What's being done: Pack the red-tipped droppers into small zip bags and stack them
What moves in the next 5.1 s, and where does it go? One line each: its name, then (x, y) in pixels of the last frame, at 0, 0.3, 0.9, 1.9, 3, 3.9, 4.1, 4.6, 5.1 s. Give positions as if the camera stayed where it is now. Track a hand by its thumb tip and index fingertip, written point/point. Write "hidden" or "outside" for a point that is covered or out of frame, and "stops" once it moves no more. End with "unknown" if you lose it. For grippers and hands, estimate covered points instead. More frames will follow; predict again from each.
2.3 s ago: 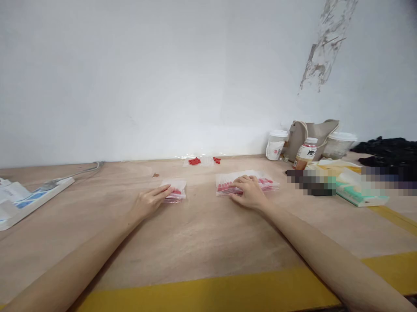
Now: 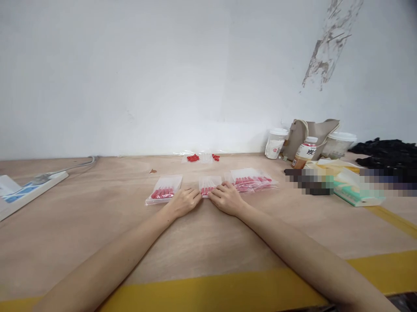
small zip bag of red-tipped droppers: (210, 186) (210, 187) (209, 188) (172, 178) (163, 189) stops
small zip bag of red-tipped droppers: hidden hidden hidden (244, 179) (211, 187) stops
left hand: (201, 196)/(198, 199) (201, 196)/(198, 200) (198, 195)/(196, 202) (167, 183)/(173, 178) (203, 196)/(207, 194) (200, 198)/(204, 198) stops
right hand: (213, 195)/(211, 196) (207, 196)/(210, 199) (225, 190)/(225, 194) (259, 187)/(246, 177) (221, 195)/(213, 194) (217, 195)/(214, 196) (215, 195)/(213, 195) (207, 196)/(206, 196) (220, 193)/(219, 194)

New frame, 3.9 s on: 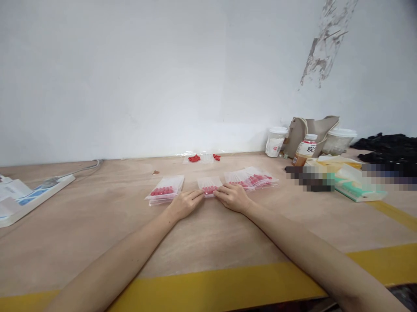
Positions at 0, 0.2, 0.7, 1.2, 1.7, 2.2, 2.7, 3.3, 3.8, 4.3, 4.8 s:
small zip bag of red-tipped droppers: (210, 186) (210, 186) (210, 185) (212, 186) (212, 186) (185, 165) (181, 180) stops
small zip bag of red-tipped droppers: hidden hidden hidden hidden hidden (236, 181) (229, 183) (215, 185) stops
left hand: (201, 197)/(205, 197) (202, 197)/(206, 197) (201, 197)/(206, 196) (203, 196)/(206, 196) (205, 196)/(209, 189) (181, 173)/(187, 166) (189, 206)/(196, 196) (208, 199)/(211, 196) (207, 196)/(211, 194) stops
right hand: (218, 194)/(216, 194) (217, 194)/(215, 194) (208, 195)/(208, 195) (221, 191)/(220, 193) (224, 191)/(226, 192) (242, 194)/(233, 185) (232, 192)/(222, 189) (229, 193)/(226, 191) (229, 191)/(226, 191) (232, 192)/(230, 194) (228, 192)/(229, 193)

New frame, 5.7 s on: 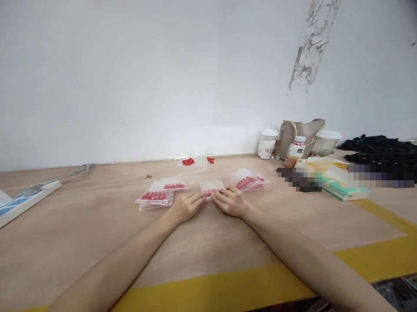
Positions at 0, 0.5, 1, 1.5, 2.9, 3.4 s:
small zip bag of red-tipped droppers: (212, 189) (213, 190) (209, 190) (174, 183) stops
small zip bag of red-tipped droppers: (247, 179) (247, 179) (247, 179) (243, 179) (219, 184) (219, 183)
left hand: (202, 200)/(206, 199) (204, 200)/(204, 202) (200, 195)/(207, 191) (162, 188)/(169, 184) (210, 194)/(210, 196) (213, 194)/(210, 197)
right hand: (215, 198)/(214, 198) (230, 194)/(229, 197) (233, 197)/(229, 191) (247, 188)/(241, 187) (233, 191)/(230, 192) (218, 195)/(218, 193)

